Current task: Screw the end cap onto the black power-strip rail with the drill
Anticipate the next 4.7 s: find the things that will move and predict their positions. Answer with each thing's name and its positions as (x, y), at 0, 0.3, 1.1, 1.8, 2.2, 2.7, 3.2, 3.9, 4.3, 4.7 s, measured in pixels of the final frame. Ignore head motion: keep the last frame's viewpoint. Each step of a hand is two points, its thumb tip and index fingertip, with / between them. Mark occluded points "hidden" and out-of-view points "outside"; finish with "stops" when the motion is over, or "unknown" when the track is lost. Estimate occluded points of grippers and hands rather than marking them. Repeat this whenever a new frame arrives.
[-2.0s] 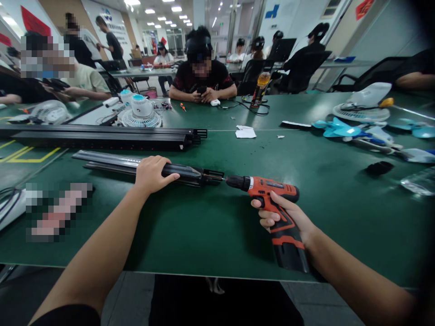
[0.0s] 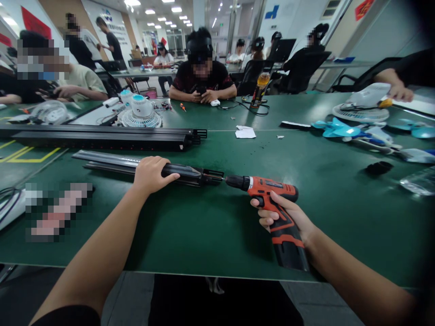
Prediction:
right hand: (269, 194)/(258, 203) (270, 193)/(259, 204) (269, 193)/(258, 204) (270, 194)/(255, 201) (270, 194)/(254, 202) (270, 193)/(256, 203) (271, 193)/(258, 204) (271, 194)/(248, 198) (271, 194)/(259, 203) (271, 193)/(256, 201)

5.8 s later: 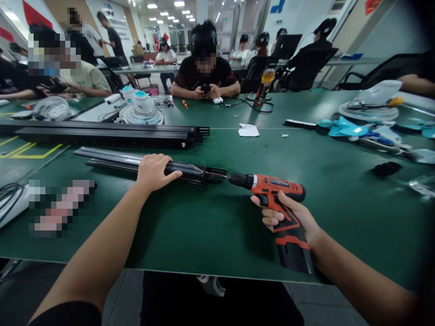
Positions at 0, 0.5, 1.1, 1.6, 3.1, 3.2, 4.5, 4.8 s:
right hand: (277, 194)/(255, 199) (275, 193)/(263, 199) stops

